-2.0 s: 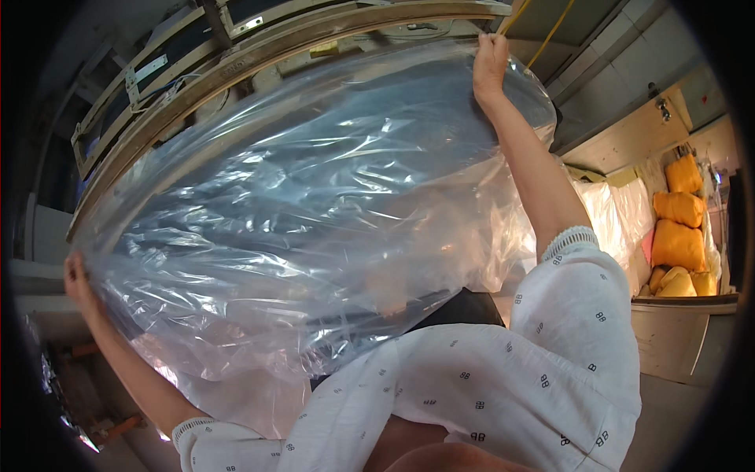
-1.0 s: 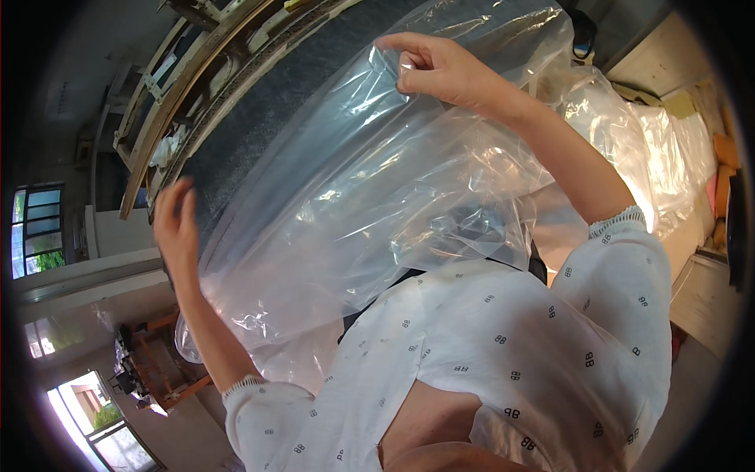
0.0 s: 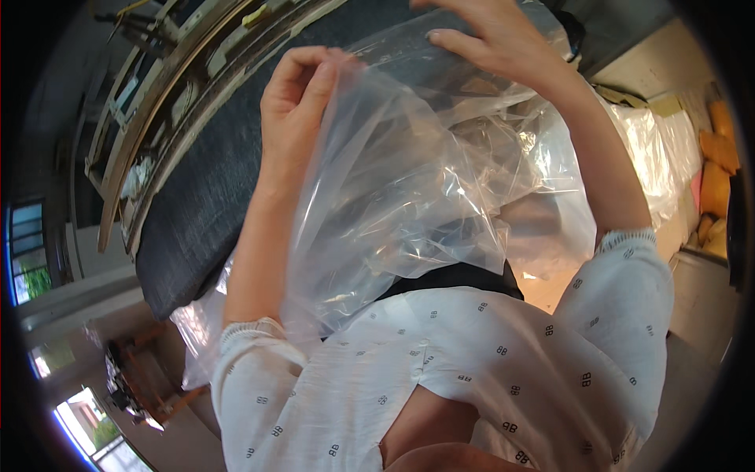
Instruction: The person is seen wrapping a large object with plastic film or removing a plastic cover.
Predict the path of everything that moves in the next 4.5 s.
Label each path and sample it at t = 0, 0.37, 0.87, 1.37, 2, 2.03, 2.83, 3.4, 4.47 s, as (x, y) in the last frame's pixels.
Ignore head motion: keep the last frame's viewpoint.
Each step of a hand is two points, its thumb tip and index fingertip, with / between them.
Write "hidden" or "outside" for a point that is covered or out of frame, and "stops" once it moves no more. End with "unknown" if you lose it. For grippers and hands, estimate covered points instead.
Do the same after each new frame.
large clear plastic sheet: (389, 189) (357, 209) (370, 222) (357, 152) (328, 216) (323, 215) (321, 202) (312, 222) (365, 213)
left hand: (331, 69)/(335, 53) (156, 219)/(154, 208) (123, 290)/(122, 291) (141, 287)/(141, 289) (138, 286)/(132, 287) (138, 270)/(134, 271) (132, 255)/(134, 253) (132, 251)/(134, 250) (141, 300)/(141, 303)
right hand: (439, 26)/(420, 5) (403, 117)/(402, 108) (597, 98)/(596, 96) outside outside outside (465, 198)/(463, 171) unknown

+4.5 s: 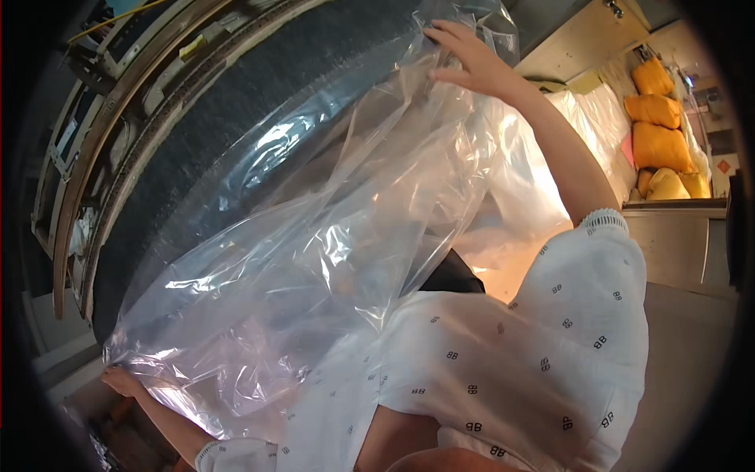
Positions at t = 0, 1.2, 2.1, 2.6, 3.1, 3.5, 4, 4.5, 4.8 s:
large clear plastic sheet: (313, 236) (270, 250) (238, 230) (221, 233) (213, 245) (185, 286) (190, 290) (265, 197) (271, 189)
long wooden heat sealer press bar: (138, 72) (138, 72) (138, 72) (125, 140) (63, 199) stops
left hand: (106, 367)/(106, 370) (103, 392)/(101, 390) (83, 289)/(84, 290) (83, 319)/(84, 313) (79, 313)/(87, 308) (85, 372)/(87, 362) (102, 382)/(101, 374) (110, 268)/(104, 257) (121, 267)/(121, 268)
right hand: (437, 70)/(430, 33) outside outside outside outside outside (403, 17)/outside (373, 28)/(391, 3) (346, 20)/outside

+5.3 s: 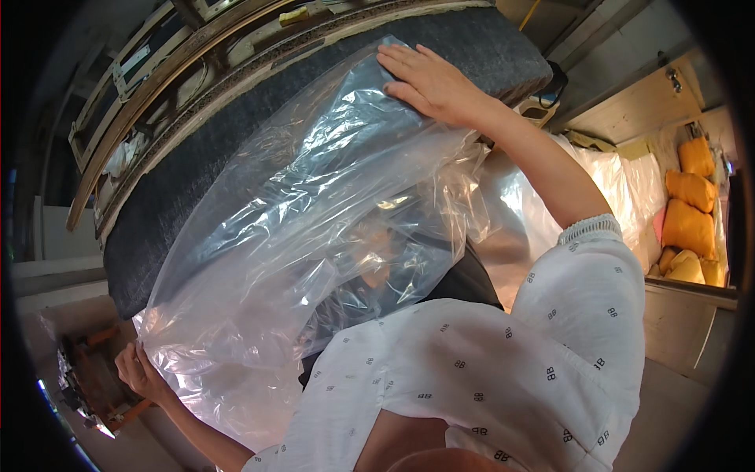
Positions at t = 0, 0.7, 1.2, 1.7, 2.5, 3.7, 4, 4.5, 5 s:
large clear plastic sheet: (319, 218) (297, 202) (290, 190) (295, 181) (306, 198) (223, 288) (221, 310) (278, 373) (359, 225)
long wooden heat sealer press bar: (206, 38) (206, 38) (206, 38) (226, 50) (251, 15) stops
left hand: (137, 349)/(133, 344) (103, 271)/(104, 265) (117, 187)/(117, 188) (108, 203)/(111, 203) (126, 249)/(113, 239) (117, 379)/(112, 361) (160, 312)/(81, 319) (201, 382)/(192, 364) (46, 170)/(40, 149)
right hand: (394, 82)/(387, 55) outside outside outside (418, 52)/(426, 43) (388, 156)/(398, 157) (424, 276)/(417, 262) (443, 287)/(453, 266) (534, 219)/(532, 215)

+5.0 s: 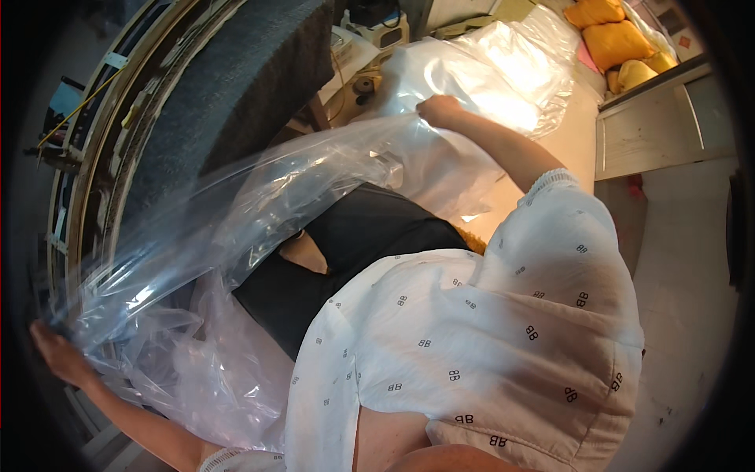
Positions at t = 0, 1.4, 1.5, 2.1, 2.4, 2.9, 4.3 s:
large clear plastic sheet: (242, 224) (232, 175) (235, 172) (250, 178) (250, 174) (250, 167) (238, 384)
large clear plastic sheet: (454, 124) (454, 124) (454, 124) (449, 110) (454, 134) (474, 154) (344, 66)
left hand: (48, 334)/(36, 322) (130, 317)/(128, 313) (134, 297)/(129, 293) (122, 284)/(114, 280) unknown
right hand: (426, 118)/(423, 116) (274, 15)/(274, 0) (282, 10)/outside (380, 96)/(387, 99) (450, 115)/(467, 119) (565, 187)/(563, 187) (437, 21)/outside

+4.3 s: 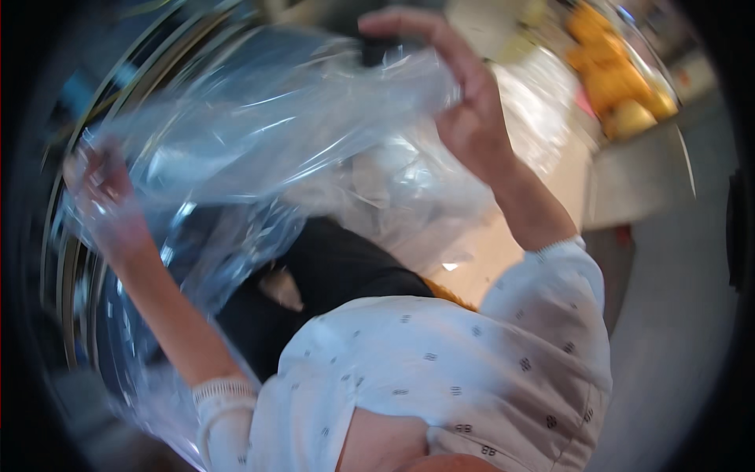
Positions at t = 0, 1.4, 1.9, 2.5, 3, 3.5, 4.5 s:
large clear plastic sheet: (324, 136) (187, 337) (158, 365) (152, 359) (192, 321) (230, 258) (241, 235)
left hand: (115, 169)/(104, 157) (111, 322)/(110, 320) (115, 401)/(115, 403) (108, 387)/(109, 391) (117, 381)/(114, 383) (111, 377)/(106, 374) (121, 423)/(121, 425)
right hand: (413, 105)/(389, 49) (140, 326)/(105, 305) (153, 225)/(164, 225) (149, 234)/(159, 229) (221, 264)/(227, 263) (404, 63)/(405, 62) (229, 97)/(217, 83)

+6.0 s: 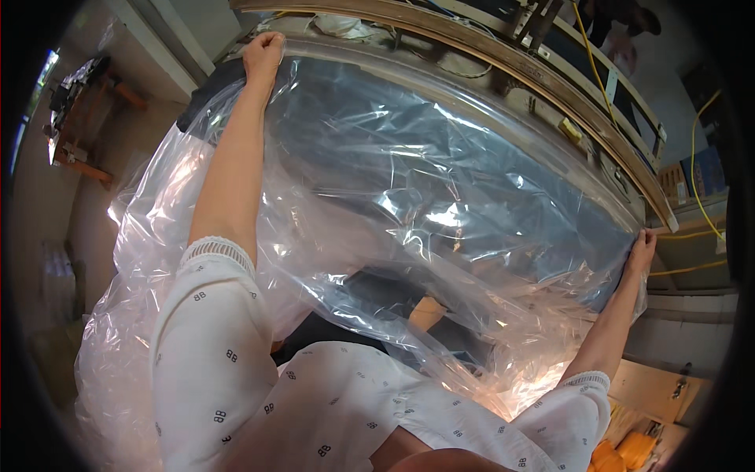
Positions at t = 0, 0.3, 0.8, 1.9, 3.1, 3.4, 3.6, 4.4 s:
large clear plastic sheet: (436, 212) (429, 213) (424, 203) (500, 282) (474, 284) (487, 287) (494, 286) (474, 263)
long wooden heat sealer press bar: (519, 65) (519, 65) (493, 87) (536, 77) stops
left hand: (279, 37)/(279, 37) (282, 35)/(276, 36) (247, 40)/(251, 41) (400, 125)/(398, 117) (250, 139)/(248, 132) (266, 123)/(270, 114) (292, 117)/(293, 109) (267, 112)/(271, 107)
right hand: (644, 228)/(645, 227) (643, 222)/(646, 227) (657, 229)/(654, 226) (612, 279)/(621, 272) (603, 251)/(608, 247) (626, 260)/(624, 257) (639, 280)/(638, 271) (609, 224)/(612, 226)

